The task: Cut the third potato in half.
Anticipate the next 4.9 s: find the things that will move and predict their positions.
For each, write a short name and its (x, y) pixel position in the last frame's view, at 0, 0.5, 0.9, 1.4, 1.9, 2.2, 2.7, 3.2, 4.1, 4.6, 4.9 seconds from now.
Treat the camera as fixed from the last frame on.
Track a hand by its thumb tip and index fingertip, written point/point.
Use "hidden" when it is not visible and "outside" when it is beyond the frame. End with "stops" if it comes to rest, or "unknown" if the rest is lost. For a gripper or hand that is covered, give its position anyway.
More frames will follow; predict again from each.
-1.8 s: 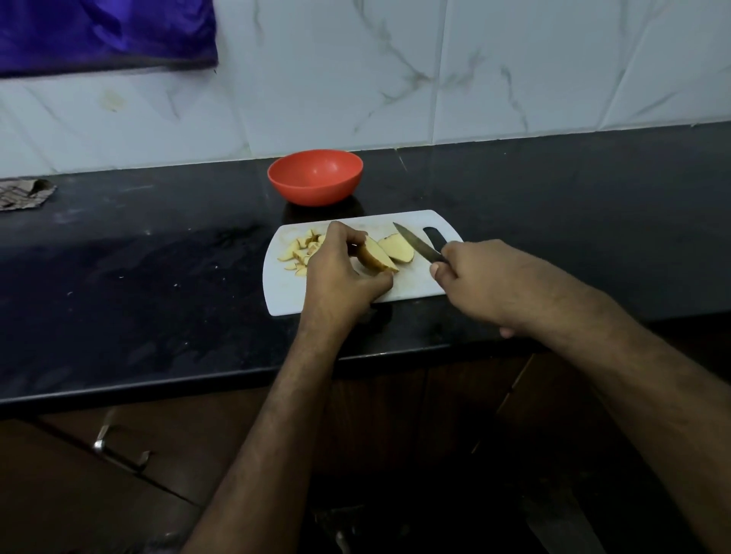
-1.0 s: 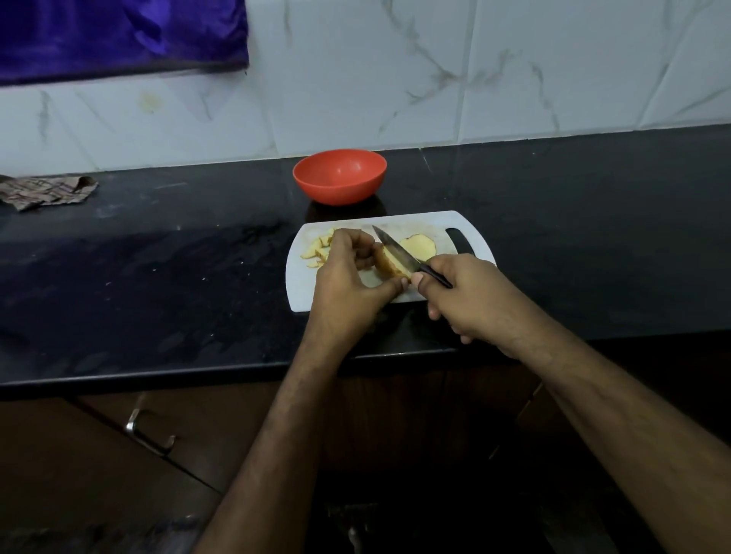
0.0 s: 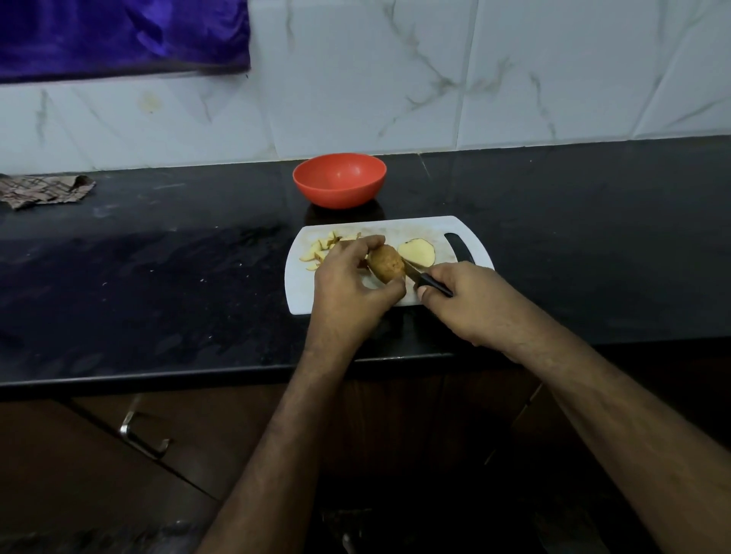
black-handled knife: (420, 276) (433, 274) (425, 271) (416, 281) (416, 280) (406, 273) (419, 291) (447, 314) (427, 269) (420, 267) (406, 258)
brown-skinned potato half: (386, 263) (398, 273) (399, 274) (398, 280) (401, 280) (398, 280) (403, 273) (406, 276) stops
left hand: (400, 281)/(383, 237) (421, 280)/(394, 253) (419, 285)/(391, 254) (399, 285)/(390, 266) (396, 278)/(393, 268) (393, 279)/(396, 272) (389, 277)/(388, 271) (395, 279)/(394, 250) (422, 280)/(398, 254) (417, 277)/(399, 264) (416, 279)/(405, 263)
right hand: (420, 285)/(425, 298) (434, 277)/(437, 292) (424, 272)/(437, 292) (413, 283)/(432, 299) (417, 297)/(428, 294) (415, 288)/(423, 289) (441, 310)/(444, 315) (461, 327)/(472, 332) (431, 265)/(441, 285) (430, 278)/(434, 278) (430, 267)/(434, 281)

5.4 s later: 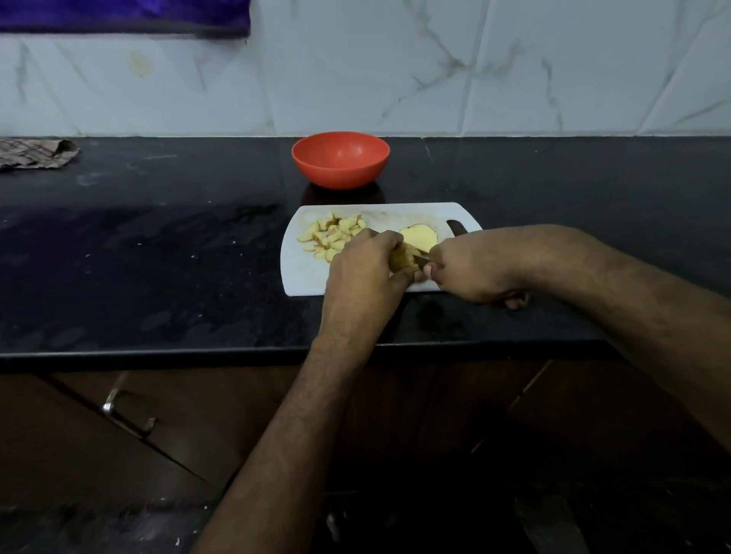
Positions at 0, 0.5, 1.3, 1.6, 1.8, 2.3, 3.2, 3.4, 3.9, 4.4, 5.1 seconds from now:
black-handled knife: (426, 259) (440, 279) (462, 262) (442, 258) (433, 254) (424, 248) (417, 249) (425, 255) (462, 290) (446, 253) (438, 257)
left hand: (417, 267)/(401, 234) (414, 266)/(399, 228) (429, 260)/(403, 247) (429, 265)/(404, 243) (428, 269)/(403, 242) (423, 268)/(403, 242) (425, 267)/(404, 243) (426, 266)/(404, 240) (423, 270)/(405, 235) (437, 270)/(403, 236) (428, 273)/(410, 244)
right hand: (445, 270)/(449, 278) (443, 282)/(462, 298) (466, 253)/(485, 287) (444, 251)/(452, 283) (438, 248)/(441, 276) (433, 244)/(442, 258) (434, 255)/(450, 276) (434, 262)/(458, 285) (463, 295)/(493, 317) (450, 251)/(457, 277) (443, 253)/(446, 277)

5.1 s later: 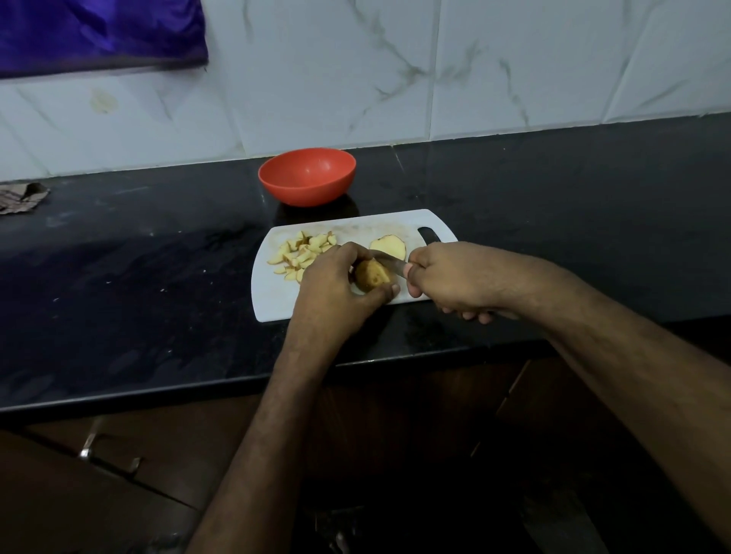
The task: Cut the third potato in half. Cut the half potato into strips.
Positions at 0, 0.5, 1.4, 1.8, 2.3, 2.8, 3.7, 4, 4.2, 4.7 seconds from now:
black-handled knife: (403, 268) (383, 258) (416, 286) (431, 301) (420, 255) (386, 238) (385, 247) (375, 248) (382, 245) (380, 251)
brown-skinned potato half: (372, 274) (370, 274) (371, 274) (370, 275) (366, 276) (362, 278) (363, 271) (359, 270) (360, 275) (356, 276)
left hand: (396, 284)/(377, 257) (395, 284)/(378, 255) (396, 285)/(378, 249) (385, 288)/(373, 254) (381, 290)/(372, 257) (383, 297)/(370, 261) (379, 285)/(360, 244) (377, 284)/(358, 248) (370, 281)/(357, 246) (371, 282)/(349, 250)
right hand: (407, 264)/(413, 287) (399, 263)/(405, 280) (423, 285)/(443, 309) (436, 305)/(457, 323) (411, 263)/(427, 275) (393, 261)/(395, 244) (384, 264)/(389, 248) (366, 264)/(380, 247) (372, 262)/(384, 246) (380, 271)/(386, 249)

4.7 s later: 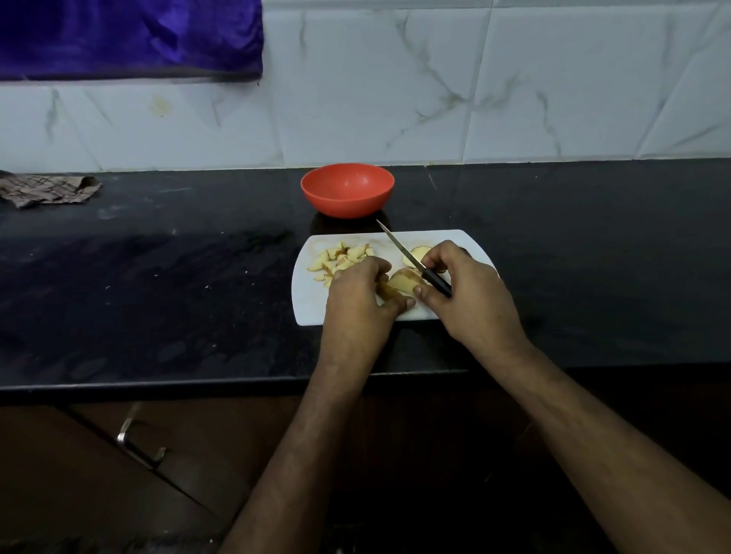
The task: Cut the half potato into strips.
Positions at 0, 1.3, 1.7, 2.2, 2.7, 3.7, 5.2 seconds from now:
black-handled knife: (420, 267) (422, 294) (427, 302) (415, 318) (406, 313) (401, 308) (410, 320)
brown-skinned potato half: (394, 289) (393, 296) (384, 301) stops
left hand: (409, 296)/(389, 263) (380, 294)/(380, 287) (377, 289)/(374, 304) (385, 305)/(383, 289) (384, 302)/(377, 291) (381, 297)/(378, 291) (373, 299)/(376, 298)
right hand: (418, 286)/(426, 266) (412, 307)/(417, 309) (419, 314)/(423, 317) (415, 330)/(420, 332) (405, 320)/(421, 333) (404, 329)/(414, 322) (410, 329)/(422, 333)

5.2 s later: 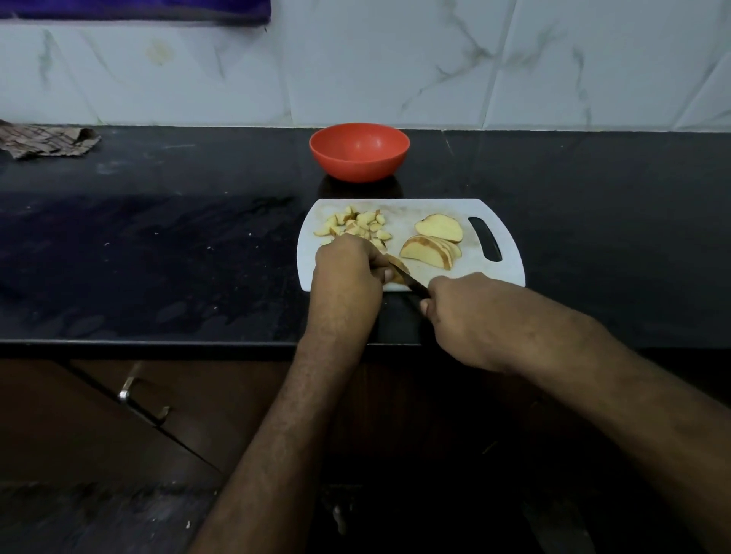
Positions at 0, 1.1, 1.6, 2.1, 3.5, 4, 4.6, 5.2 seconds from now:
black-handled knife: (421, 290) (449, 290) (408, 244) (407, 242) (445, 297) (444, 289) (455, 305) (433, 290)
left hand: (383, 268)/(385, 266) (370, 255)/(382, 238) (375, 257)/(372, 242) (397, 269)/(397, 250) (408, 266)/(408, 263) (406, 266)/(406, 263) (398, 261)/(393, 258) (390, 270)/(391, 259)
right hand: (421, 300)/(433, 305) (443, 300)/(467, 316) (399, 273)/(413, 256) (408, 275)/(417, 254) (440, 298)/(463, 325) (442, 288)/(463, 308) (452, 310)/(473, 337) (430, 293)/(448, 311)

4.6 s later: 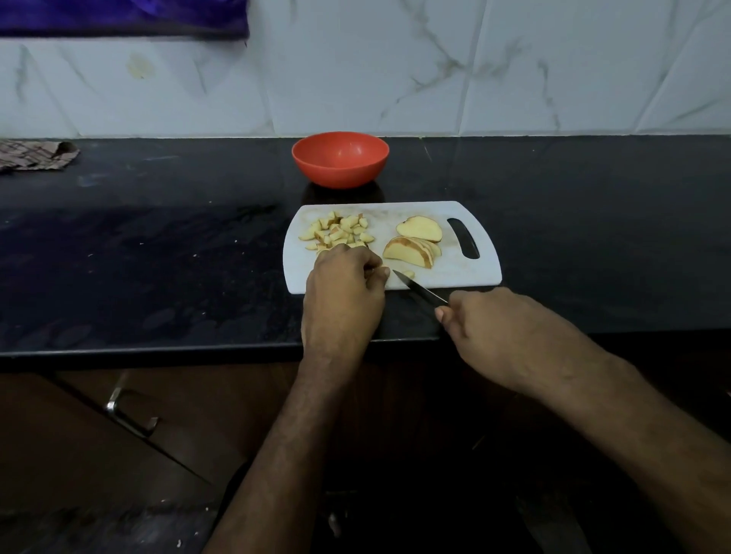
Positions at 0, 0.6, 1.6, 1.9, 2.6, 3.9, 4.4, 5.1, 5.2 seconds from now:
black-handled knife: (436, 300) (415, 287) (404, 293) (419, 300) (415, 271) (362, 196) (388, 232) (400, 241) (411, 253)
stack of potato slices: (411, 251) (411, 251) (411, 251) (411, 251) (411, 251) hidden (391, 251) (410, 239) (410, 239)
thin potato strip: hidden hidden hidden hidden hidden (349, 266) (349, 266) (369, 266) (371, 264)
left hand: (381, 261)/(377, 258) (374, 270)/(375, 260) (369, 267)/(372, 263) (366, 263)/(365, 255) (353, 256)/(360, 248) (319, 222)/(323, 208) (335, 235)/(332, 228) (355, 258)/(357, 262) (355, 256)/(358, 262)
right hand: (434, 305)/(455, 330) (412, 289)/(430, 307) (400, 298)/(421, 316) (416, 300)/(441, 327) (409, 276)/(432, 297) (362, 234)/(366, 214) (391, 257)/(401, 243) (391, 247)/(410, 273) (410, 258)/(425, 283)

